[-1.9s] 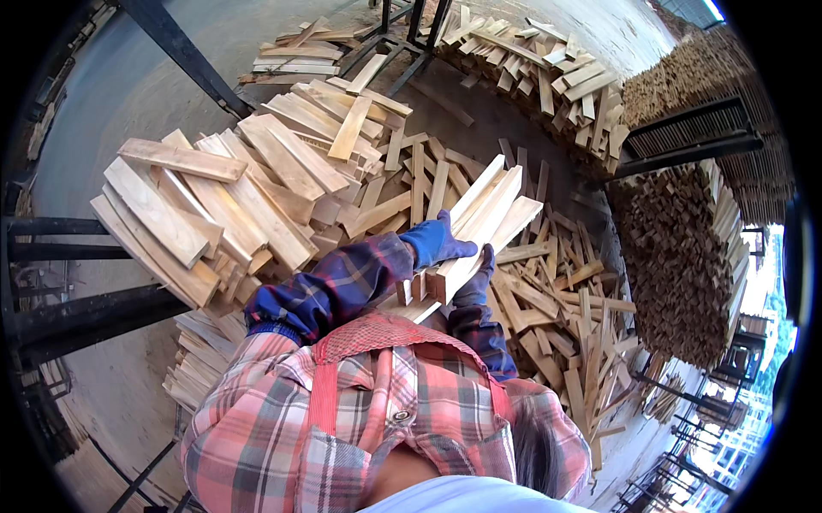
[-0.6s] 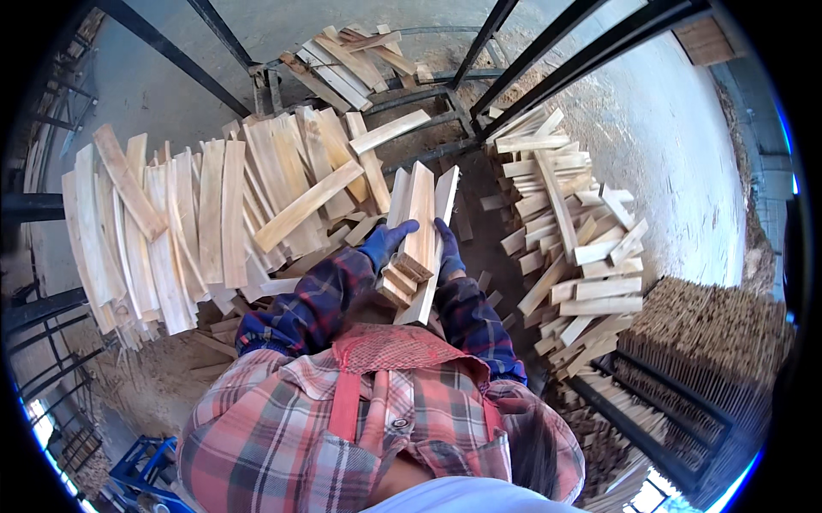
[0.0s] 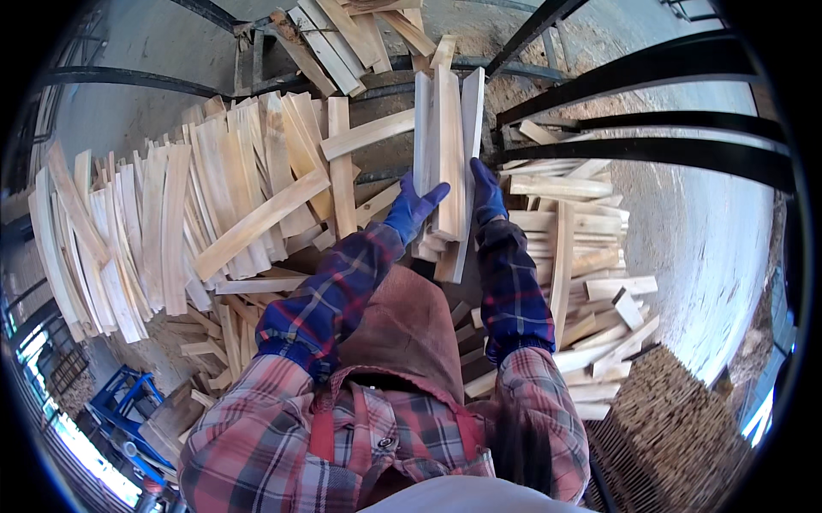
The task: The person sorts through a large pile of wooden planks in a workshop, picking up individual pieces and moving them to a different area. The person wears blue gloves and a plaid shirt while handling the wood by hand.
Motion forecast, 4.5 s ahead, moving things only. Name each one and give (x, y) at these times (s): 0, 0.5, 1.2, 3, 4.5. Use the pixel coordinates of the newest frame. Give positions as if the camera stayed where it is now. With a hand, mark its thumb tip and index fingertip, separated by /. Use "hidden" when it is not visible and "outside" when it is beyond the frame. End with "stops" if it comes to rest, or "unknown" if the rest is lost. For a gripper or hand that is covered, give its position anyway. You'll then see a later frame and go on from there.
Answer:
bundle of pale wooden planks: (447, 160) (442, 140) stops
short pale wooden plank: (370, 133) (370, 133) (392, 141) (381, 6) (424, 45)
long tan wooden plank: (262, 222) (262, 222) (262, 222) (264, 230) (355, 131)
left hand: (442, 193)/(421, 182) (410, 231)/(406, 233) (375, 171)/(362, 148) (290, 191)/(265, 170) (316, 77)/(290, 85)
right hand: (477, 164)/(466, 169) (467, 250)/(462, 254) (462, 216)/(445, 222) (384, 48)/(395, 36) (412, 23)/(408, 15)

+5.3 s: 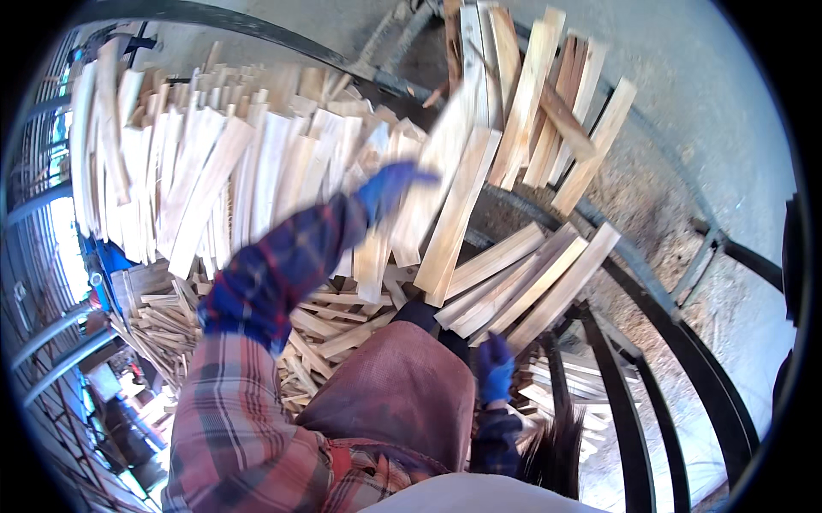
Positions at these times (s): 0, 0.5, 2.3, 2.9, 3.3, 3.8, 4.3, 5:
long tan wooden plank: (460, 212) (460, 212) (460, 212) (439, 167) (435, 203) (458, 222) stops
flat light wooden plank: hidden hidden hidden (444, 179) (439, 203) (448, 216) stops
grey-stained wooden plank: (432, 177) (350, 203) (350, 203) (350, 203) (350, 203) (350, 203) (350, 203) hidden
left hand: (428, 173)/(419, 163) (178, 387)/(179, 378) unknown
right hand: (487, 343)/(492, 332) (518, 362)/(517, 363) unknown

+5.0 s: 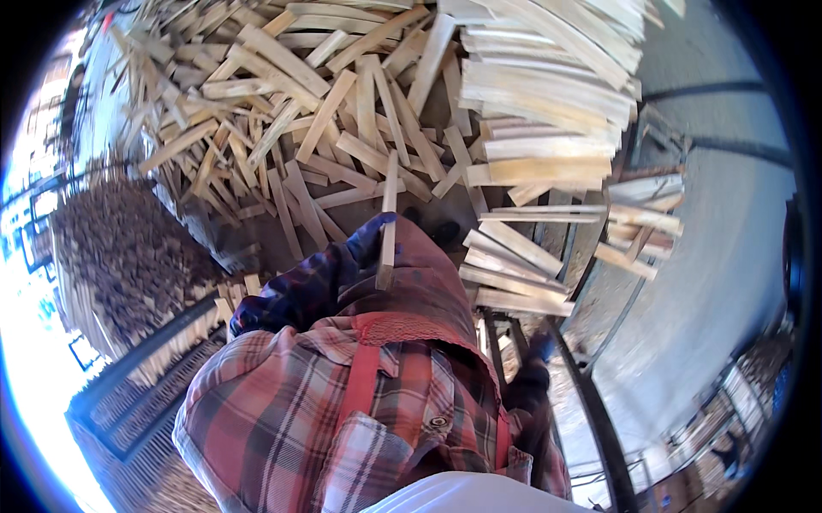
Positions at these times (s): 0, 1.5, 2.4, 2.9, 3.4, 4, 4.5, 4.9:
thick pale wooden plank: hidden hidden (380, 155) (389, 157) (370, 180) (376, 204) (382, 201) (381, 193)
left hand: (396, 209)/(405, 228) (329, 189)/(340, 192) (413, 225)/(418, 225) (429, 193)/(436, 189) (367, 177)/(386, 169) (369, 203)/(390, 199) (393, 206)/(395, 204) (394, 204)/(389, 201)
right hand: (546, 307)/(539, 301) (369, 54)/(378, 63) (403, 134)/(408, 134) (367, 142)/(365, 134) (374, 210)/(361, 197) (424, 182)/(427, 185) (393, 135)/(401, 135) (387, 140)/(401, 125)

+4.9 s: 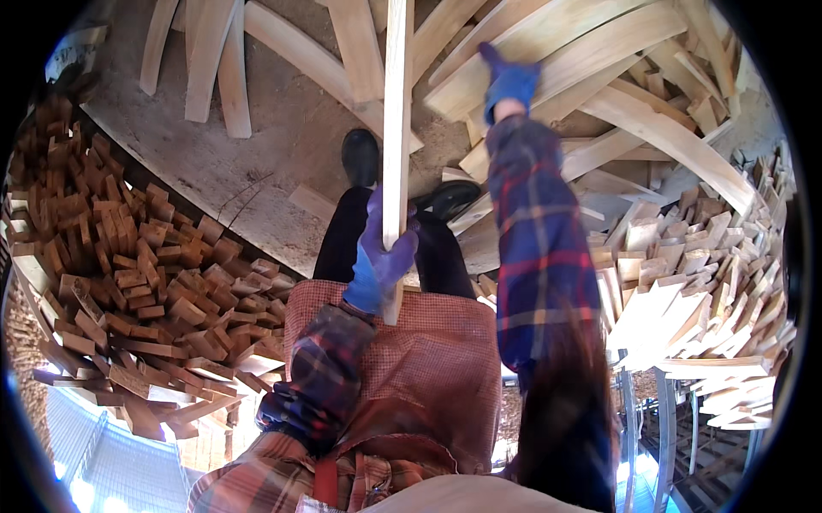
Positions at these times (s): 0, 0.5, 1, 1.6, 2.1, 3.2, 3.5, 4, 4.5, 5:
thick pale wooden plank: (397, 147) (369, 163) (393, 213) (518, 438) (578, 401) hidden hidden hidden hidden hidden
pair of wide wooden planks: (539, 54) (514, 95) (419, 184) (488, 351) (540, 308) (540, 308) (540, 308) (540, 308) hidden hidden
bark-edged wooden plank: hidden hidden hidden hidden hidden (570, 304) (527, 394) hidden hidden hidden
narrow pale wooden plank: hidden hidden hidden hidden hidden (547, 220) (547, 220) (547, 220) (495, 170) (498, 170)
left hand: (412, 235)/(401, 192) (395, 222)/(388, 195) (369, 225)/(388, 212) (455, 460)/(472, 419) (520, 427)/(537, 404) (480, 291)/(488, 257) (491, 332)/(500, 305) (432, 298)/(430, 274) (457, 258)/(459, 231) (419, 262)/(417, 233)
right hand: (492, 41)/(532, 47) (509, 85)/(524, 76) (388, 272)/(450, 224) (388, 473)/(444, 448) (439, 337)/(441, 323) (534, 303)/(548, 281) (535, 402)/(541, 394) (471, 266)/(465, 252) (509, 172)/(502, 182) (509, 193)/(504, 179)

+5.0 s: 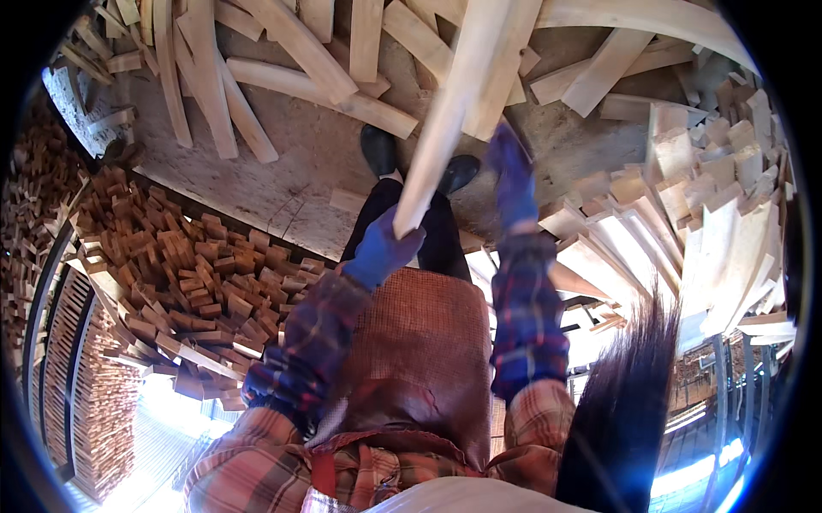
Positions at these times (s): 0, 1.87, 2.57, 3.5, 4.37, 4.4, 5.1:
long wide wooden plank: (642, 18) (642, 18) (683, 41) (646, 335) hidden hidden hidden
smooth pale wooden plank: (606, 71) (606, 71) (606, 71) (606, 71) (616, 68) (611, 69) outside
thin whitish wooden plank: hidden hidden (589, 88) (589, 88) (589, 88) (585, 92) (662, 470)
right hand: (500, 140)/(499, 129) (522, 293)/(530, 312) (631, 63)/(636, 37) (595, 322)/(597, 309) (579, 81)/(604, 99) (579, 87)/(602, 101) (585, 398)/(603, 377)

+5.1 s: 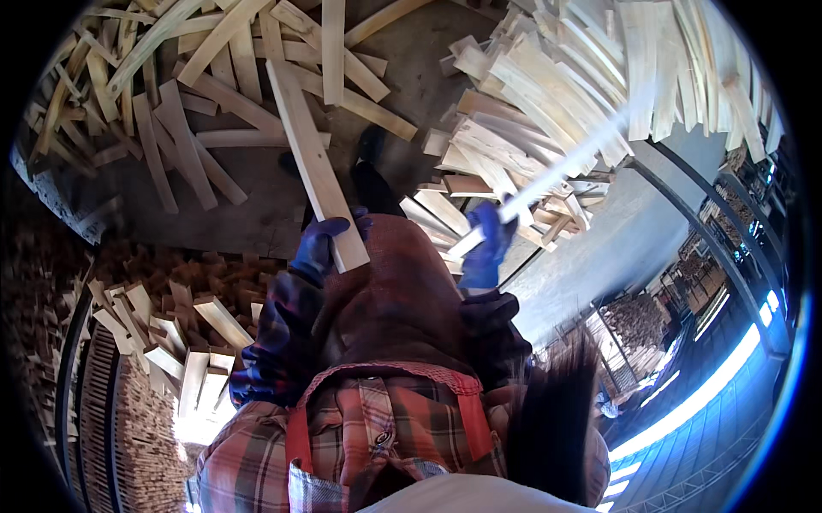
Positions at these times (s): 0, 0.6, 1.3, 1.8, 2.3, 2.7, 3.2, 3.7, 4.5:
smooth pale wooden plank: (317, 164) (221, 153) (219, 150) (205, 152) (225, 149) (225, 155) (231, 134) (237, 133) (239, 150)
tan wooden plank: (333, 49) (320, 36) (248, 129) (246, 141) (263, 139) (261, 161) (262, 151) (268, 152) (271, 161)
thick light wooden plank: hidden hidden hidden (280, 122) (288, 136) (285, 162) (283, 154) (290, 153) (292, 160)
wide whitish wooden plank: hidden hidden (310, 50) (310, 50) (310, 50) (310, 53) (345, 49) (344, 82) (332, 119)
left hand: (346, 222)/(363, 215) (321, 183)/(326, 171) (292, 154)/(283, 153) (285, 171)/(270, 165) (299, 161)/(281, 157) (287, 168)/(293, 163) (289, 163)/(299, 158) (294, 160)/(302, 157) (293, 169)/(308, 162)
right hand: (487, 211)/(499, 200) (323, 48)/(340, 17) (256, 115)/(275, 103) (258, 100)/(264, 93) (292, 139)/(295, 137) (322, 83)/(326, 68) (354, 77)/(373, 50) (372, 109)/(381, 77) (356, 122)/(369, 104)

